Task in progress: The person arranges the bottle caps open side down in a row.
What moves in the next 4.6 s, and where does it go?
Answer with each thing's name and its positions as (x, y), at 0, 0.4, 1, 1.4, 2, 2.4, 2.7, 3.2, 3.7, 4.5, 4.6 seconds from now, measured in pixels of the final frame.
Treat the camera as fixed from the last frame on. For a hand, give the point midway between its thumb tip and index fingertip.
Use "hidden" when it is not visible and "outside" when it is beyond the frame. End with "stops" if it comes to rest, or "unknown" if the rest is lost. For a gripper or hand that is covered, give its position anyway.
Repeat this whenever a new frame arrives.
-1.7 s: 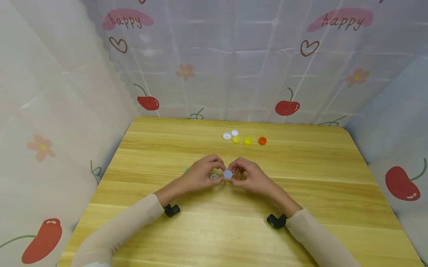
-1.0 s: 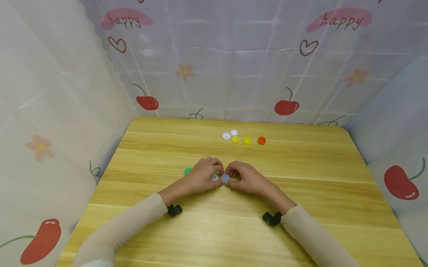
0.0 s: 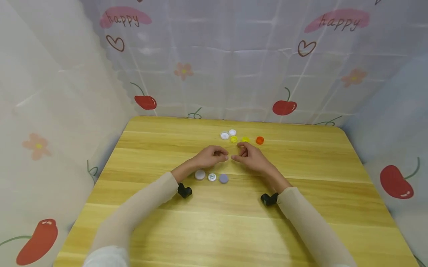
yellow printed bottle cap: (233, 139) (233, 139) (235, 147) (235, 149) (236, 154) (236, 170) (235, 171) (235, 172) (234, 174) (234, 177) (235, 177)
left hand: (231, 155) (231, 143) (235, 148) (235, 149) (236, 155) (235, 171) (234, 173) (232, 173) (231, 175) stops
right hand: (236, 151) (237, 144) (237, 148) (238, 150) (238, 156) (240, 172) (238, 175) stops

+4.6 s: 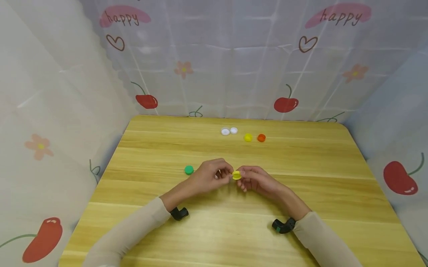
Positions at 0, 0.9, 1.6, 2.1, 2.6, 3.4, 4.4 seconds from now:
left hand: (233, 176) (236, 176) (236, 177) (238, 178) (239, 178) (247, 141) (245, 143)
right hand: (241, 176) (240, 177) (239, 179) (240, 179) (240, 179) (254, 141) (248, 143)

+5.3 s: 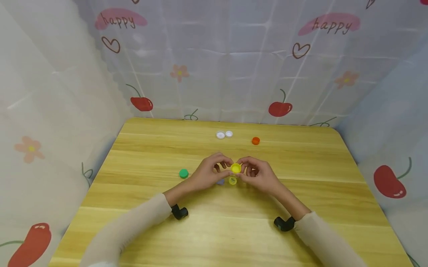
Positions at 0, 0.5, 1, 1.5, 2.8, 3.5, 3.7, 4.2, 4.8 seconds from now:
plain yellow bottle cap: (236, 168) (235, 173) (235, 177) (236, 176) (240, 178) (244, 180) stops
left hand: (236, 169) (233, 173) (232, 177) (233, 178) (239, 180) (244, 182) (243, 182) (244, 183) (250, 149)
right hand: (239, 170) (237, 175) (238, 179) (242, 176) (244, 181) (248, 183) (247, 183) (246, 181) (260, 147)

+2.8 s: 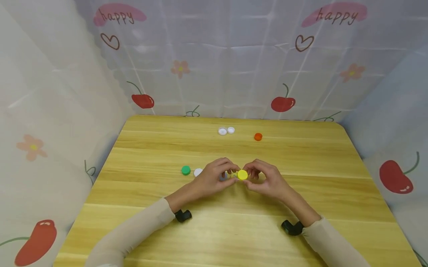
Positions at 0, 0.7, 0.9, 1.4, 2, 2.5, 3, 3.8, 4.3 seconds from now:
orange bottle cap: (258, 136) (258, 136) (258, 136) (258, 136) (258, 136) (258, 141) (258, 142) (248, 173) (246, 179)
left hand: (241, 176) (246, 178) (246, 178) (246, 179) (253, 145) (257, 142) (258, 144) (246, 174) (242, 179)
right hand: (246, 178) (250, 179) (249, 180) (249, 177) (263, 142) (261, 142) (260, 144) (250, 175) (249, 182)

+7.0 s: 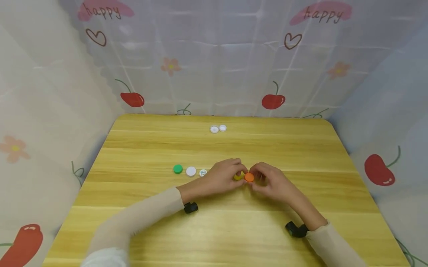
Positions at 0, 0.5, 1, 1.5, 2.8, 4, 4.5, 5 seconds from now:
wide white bottle cap: (214, 129) (214, 129) (214, 129) (214, 129) (218, 133) (228, 162) (230, 167) (229, 168)
left hand: (248, 179) (251, 175) (245, 171) (212, 141) (216, 134) (225, 164) (225, 169) (225, 169)
right hand: (252, 181) (252, 177) (252, 176) (234, 150) (222, 134) (232, 165) (234, 169) (232, 170)

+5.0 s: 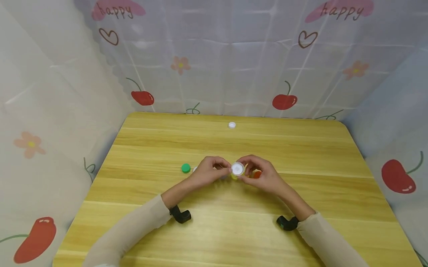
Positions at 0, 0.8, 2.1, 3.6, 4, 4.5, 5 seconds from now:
wide white bottle cap: (237, 169) (235, 173) (249, 176) (271, 178) stops
left hand: (233, 170) (230, 176) (249, 178) (259, 162) (229, 130) (231, 126) (233, 130)
right hand: (241, 172) (239, 175) (252, 179) (268, 166) (244, 142) (236, 127) (235, 130)

